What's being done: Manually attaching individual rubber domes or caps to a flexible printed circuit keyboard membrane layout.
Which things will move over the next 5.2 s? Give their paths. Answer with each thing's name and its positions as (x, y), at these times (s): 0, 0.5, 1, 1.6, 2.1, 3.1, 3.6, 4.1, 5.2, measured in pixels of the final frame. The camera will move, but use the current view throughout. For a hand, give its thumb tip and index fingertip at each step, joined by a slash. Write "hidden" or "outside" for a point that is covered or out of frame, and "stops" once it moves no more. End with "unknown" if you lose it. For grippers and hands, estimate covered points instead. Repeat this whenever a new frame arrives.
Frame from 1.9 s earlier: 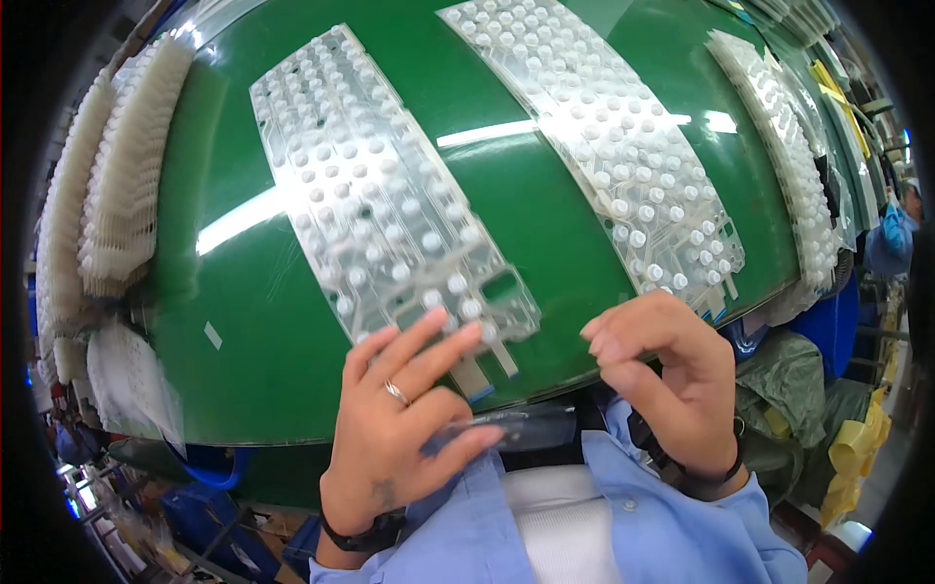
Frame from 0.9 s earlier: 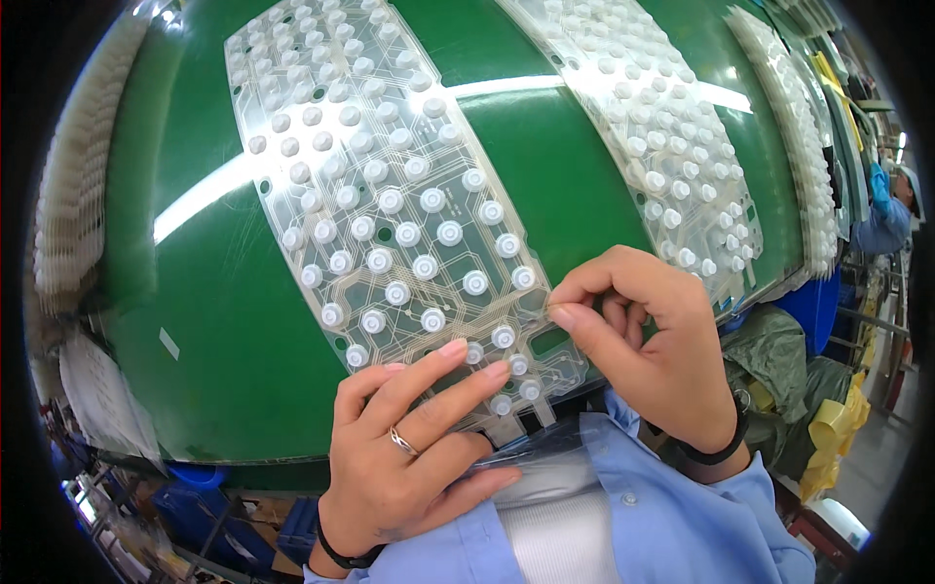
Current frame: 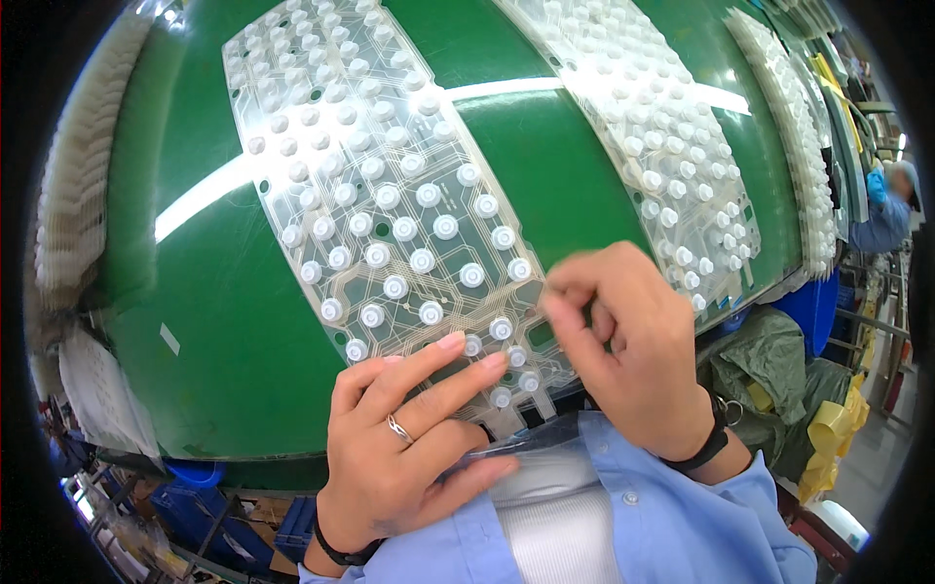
clear keyboard membrane with white domes: (380, 178) (366, 193) (366, 193) (371, 183) (365, 189) (368, 193) (360, 187) (411, 219) (585, 169)
small clear sticker backing sheet: (519, 442) (522, 452) (550, 469) (540, 428) (539, 426) (535, 435) (533, 431) hidden hidden
left hand: (505, 467)/(456, 454) (512, 465)/(468, 462) (512, 472)/(474, 476) (502, 454)/(470, 454) (505, 458)/(469, 456) (504, 457)/(469, 451) (496, 456)/(466, 452) (482, 510)/(468, 502) (588, 441)/(570, 425)
right hand: (561, 303)/(564, 275) (562, 460)/(553, 436) (596, 479)/(591, 490) (566, 339)/(564, 325) (553, 326)/(556, 318) (564, 341)/(554, 322) (544, 315)/(559, 244) (560, 406)/(550, 421) (697, 320)/(742, 287)

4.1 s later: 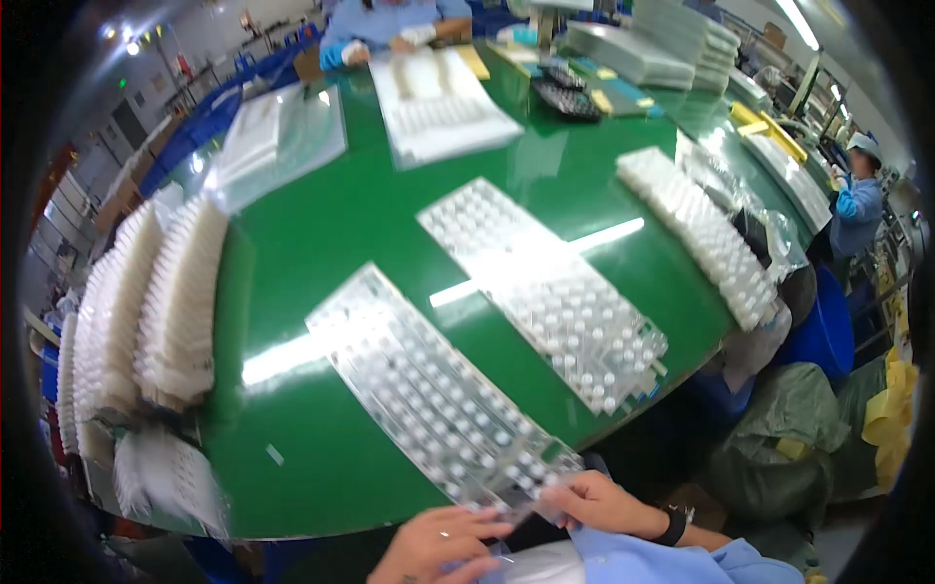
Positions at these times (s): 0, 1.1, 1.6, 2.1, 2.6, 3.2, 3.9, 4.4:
clear keyboard membrane with white domes: (431, 394) (530, 346) (523, 345) (637, 252) (688, 232) hidden hidden hidden
small clear sticker backing sheet: hidden hidden hidden hidden hidden (470, 481) (462, 464) (476, 501)
left hand: (488, 558)/(479, 555) (554, 505)/(542, 499) (569, 498)/(558, 490) (470, 480)/(462, 477) (461, 476)/(453, 473) (375, 503)/(337, 449) (147, 358)/(148, 357) (389, 433)/(368, 429)
right hand: (543, 495)/(545, 512) (647, 416)/(683, 376) (624, 435)/(624, 399) (732, 348)/(739, 305) (757, 302)/(786, 277) (513, 476)/(500, 463) (501, 463)/(494, 446) (515, 493)/(503, 476)

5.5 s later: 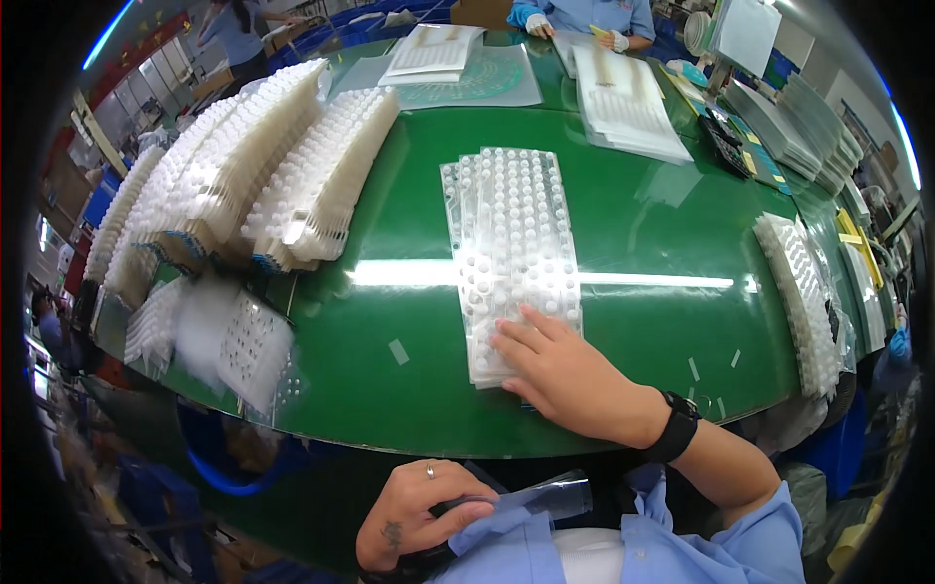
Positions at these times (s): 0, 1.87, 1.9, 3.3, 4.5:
clear keyboard membrane with white domes: (523, 255) (660, 251) (674, 240) (645, 301) (646, 304)
small clear sticker backing sheet: (538, 501) (569, 447) (580, 451) (649, 461) (650, 464)
left hand: (492, 510)/(490, 497) (528, 456)/(514, 452) (541, 459)/(528, 455) (629, 476)/(619, 464) (638, 474)/(611, 460)
right hand: (512, 383)/(501, 339) (724, 340)/(714, 308) (736, 340)/(725, 308) (665, 474)/(668, 440) (705, 382)/(704, 379)

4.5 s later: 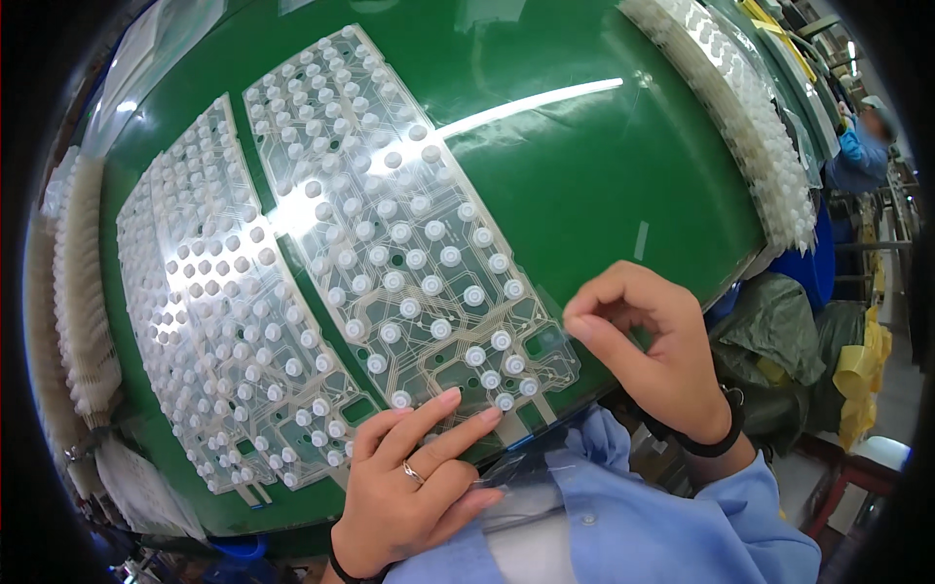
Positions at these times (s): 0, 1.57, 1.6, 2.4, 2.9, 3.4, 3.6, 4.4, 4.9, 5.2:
clear keyboard membrane with white domes: (402, 226) (389, 236) (390, 236) (407, 265) (407, 265) (417, 257) (414, 256) (410, 257) (403, 253) (401, 251)
small clear sticker backing sheet: (519, 470) (516, 477) (516, 477) (526, 498) (539, 503) (554, 449) stops
left hand: (500, 494)/(450, 489) (503, 501)/(449, 495) (502, 502)/(449, 495) (518, 507)/(492, 498) (548, 515)/(493, 510) (536, 471)/(509, 468) (533, 470)/(503, 471) (534, 469)/(502, 474) (523, 471)/(500, 471) (521, 470)/(499, 471)
right hand: (578, 324)/(575, 318) (553, 319)/(552, 310) (553, 318)/(551, 310) (543, 500)/(530, 474) (575, 500)/(575, 488) (585, 359)/(582, 348) (578, 355)/(578, 345) (576, 351)/(575, 343) (582, 366)/(573, 348) (582, 364)/(573, 350)

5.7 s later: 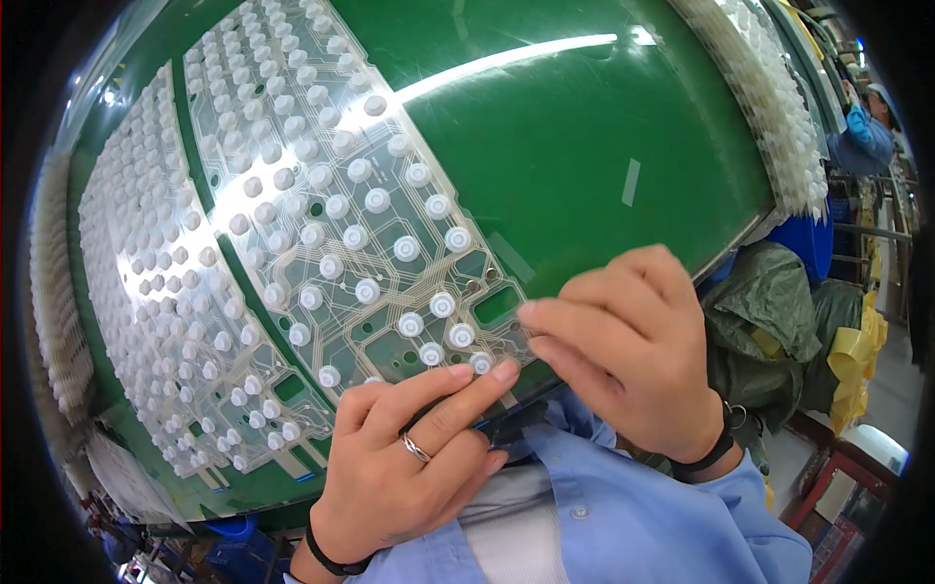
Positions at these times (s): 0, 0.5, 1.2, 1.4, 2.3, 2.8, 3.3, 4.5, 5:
clear keyboard membrane with white domes: (343, 204) (358, 143) (333, 111) (327, 108) (341, 129) stops
small clear sticker backing sheet: (519, 429) (506, 494) hidden hidden hidden hidden hidden hidden hidden
clear sticker sheet with dotted patches: hidden hidden hidden hidden (191, 492) (411, 467) (345, 524) (380, 512) (351, 497)
left hand: (489, 457)/(457, 459) (426, 513)/(412, 505) (135, 489)/(121, 482) (159, 493)/(141, 482) (249, 550)/(232, 541) unknown
right hand: (547, 332)/(548, 301) (594, 253)/(581, 229) (455, 347)/(411, 288) (457, 343)/(415, 281) (462, 553)/(384, 356) (459, 429)/(427, 354) (403, 491)/(345, 451) (424, 495)/(399, 476) (435, 484)/(423, 478)

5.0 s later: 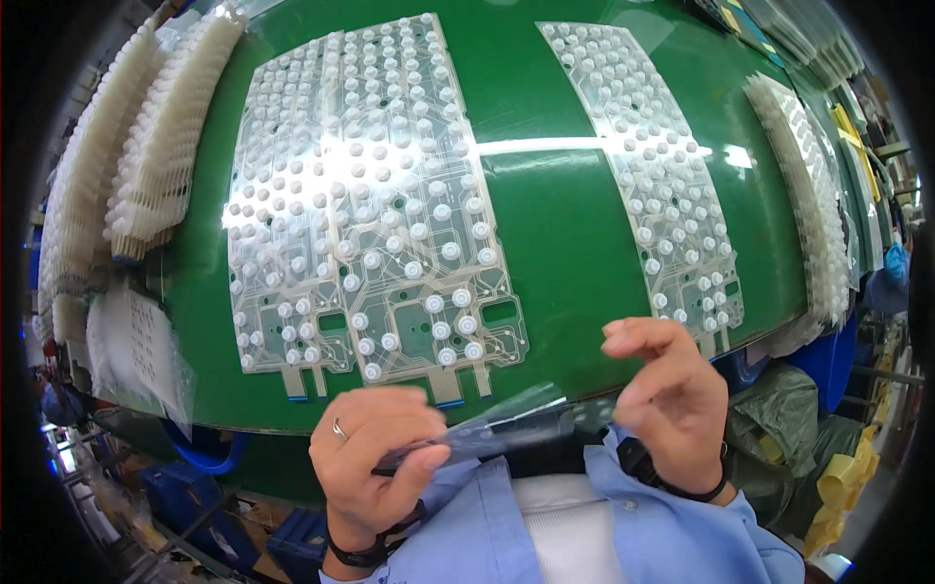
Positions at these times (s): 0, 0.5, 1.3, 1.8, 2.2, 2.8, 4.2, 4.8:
clear keyboard membrane with white domes: (412, 197) (437, 204) (439, 213) stops
clear sticker sheet with dotted patches: (504, 428) (561, 441) (558, 437) (559, 437) (559, 436) (556, 436) stops
left hand: (460, 449)/(439, 435) (524, 463)/(505, 450) (529, 453)/(502, 439) (530, 453)/(502, 441) (532, 456)/(502, 440) (525, 454)/(500, 441) (524, 450)/(490, 445) (525, 451)/(490, 445)
right hand: (605, 413)/(615, 395) (628, 346)/(626, 337) (575, 322)/(576, 315) (576, 321)/(573, 316) (575, 322)/(574, 315) (580, 334)/(576, 319) (576, 325)/(573, 321) (580, 324)/(577, 319)

